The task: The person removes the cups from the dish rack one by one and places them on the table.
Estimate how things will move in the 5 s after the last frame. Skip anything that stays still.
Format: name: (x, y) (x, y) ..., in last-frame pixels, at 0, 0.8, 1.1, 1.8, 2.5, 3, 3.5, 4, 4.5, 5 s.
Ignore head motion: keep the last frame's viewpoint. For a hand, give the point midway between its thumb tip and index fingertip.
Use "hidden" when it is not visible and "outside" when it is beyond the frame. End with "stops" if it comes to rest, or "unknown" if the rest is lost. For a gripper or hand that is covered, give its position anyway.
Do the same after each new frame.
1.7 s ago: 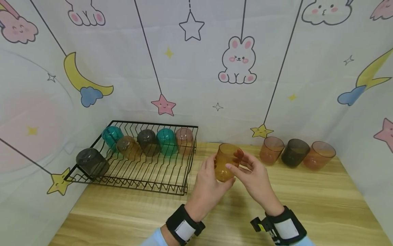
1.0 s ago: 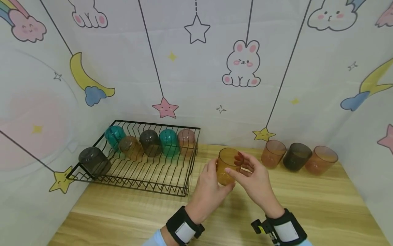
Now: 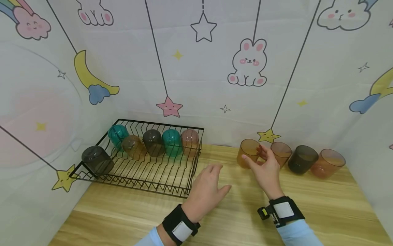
dark gray plastic cup: (98, 161) (98, 161) (98, 161) (98, 161) (98, 161) (98, 158) (97, 156) (100, 158) (106, 159) (120, 147)
left hand: (223, 174) (224, 178) (224, 177) (189, 152) (129, 142) (112, 148) (109, 150) (106, 154) (110, 154) (120, 142)
right hand: (248, 150) (252, 150) (253, 150) (259, 154) (247, 169) (242, 177) (242, 178) (240, 178) (240, 177) (242, 171)

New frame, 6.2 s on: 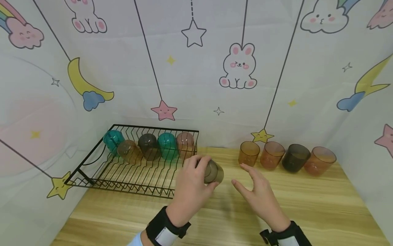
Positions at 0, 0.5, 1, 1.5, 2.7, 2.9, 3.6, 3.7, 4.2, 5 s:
dark gray plastic cup: (211, 172) (220, 178) (222, 171) (224, 164) (228, 167) (228, 167) (228, 170) (228, 170) (227, 171) (224, 172)
left hand: (211, 170) (216, 175) (216, 170) (217, 165) (221, 170) (221, 170) (222, 173) (222, 173) stops
right hand: (233, 171) (234, 171) (235, 172) (234, 172) (235, 165) (235, 165) (233, 164) (232, 164) (230, 164) (225, 165)

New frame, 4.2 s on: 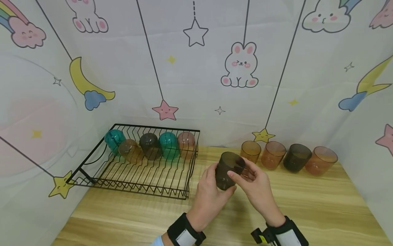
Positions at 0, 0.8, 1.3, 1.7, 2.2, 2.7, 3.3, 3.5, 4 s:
dark gray plastic cup: (229, 170) (226, 171) (224, 172) (224, 165) (228, 156) (229, 153) stops
left hand: (223, 173) (221, 174) (219, 174) (217, 172) (218, 178) (218, 181) stops
right hand: (231, 164) (226, 164) (225, 165) (225, 159) (227, 152) (227, 150) stops

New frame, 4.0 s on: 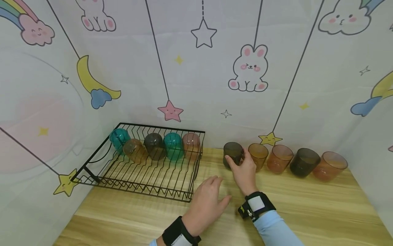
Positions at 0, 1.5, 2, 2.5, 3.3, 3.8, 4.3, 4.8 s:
amber plastic cup: (136, 151) (136, 151) (136, 151) (139, 149) (139, 151) (136, 148) (152, 142) (185, 146)
left hand: (223, 185) (143, 140) (141, 140) (142, 145) (136, 147) (133, 144) (149, 140) (181, 149)
right hand: (231, 151) (234, 176) (234, 177) (231, 181) (230, 181) (231, 181) (233, 179) (236, 177)

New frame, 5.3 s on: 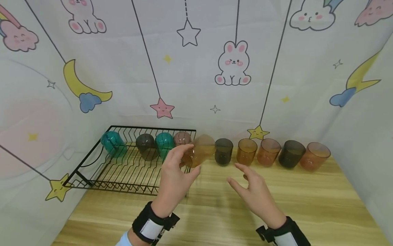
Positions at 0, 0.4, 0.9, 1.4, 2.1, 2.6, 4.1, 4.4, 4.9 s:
amber plastic cup: (198, 151) (208, 158) (215, 163) (218, 165) (217, 167) (219, 169) (224, 174) (237, 168) (275, 159)
left hand: (193, 156) (203, 163) (210, 169) (210, 169) (209, 171) (212, 175) (218, 178) (217, 175) (217, 174)
right hand: (227, 170) (225, 168) (226, 165) (228, 165) (228, 163) (225, 163) (225, 166) (238, 161) (277, 156)

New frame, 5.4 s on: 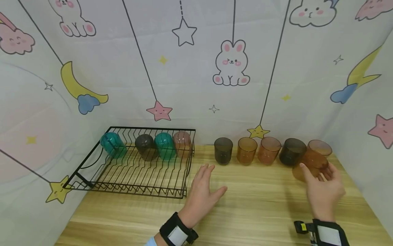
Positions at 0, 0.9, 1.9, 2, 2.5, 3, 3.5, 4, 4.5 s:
amber plastic cup: (309, 167) (319, 171) stops
dark gray plastic cup: (146, 147) (146, 147) (146, 147) (146, 147) (146, 147) (146, 147) (148, 145) (146, 148) (143, 155)
left hand: (216, 175) (215, 176) (193, 157) (185, 150) (156, 138) (150, 136) (154, 140) (146, 144) (139, 147)
right hand: (309, 161) (318, 168) (324, 161) (319, 158) (257, 162) (234, 180) (228, 184) stops

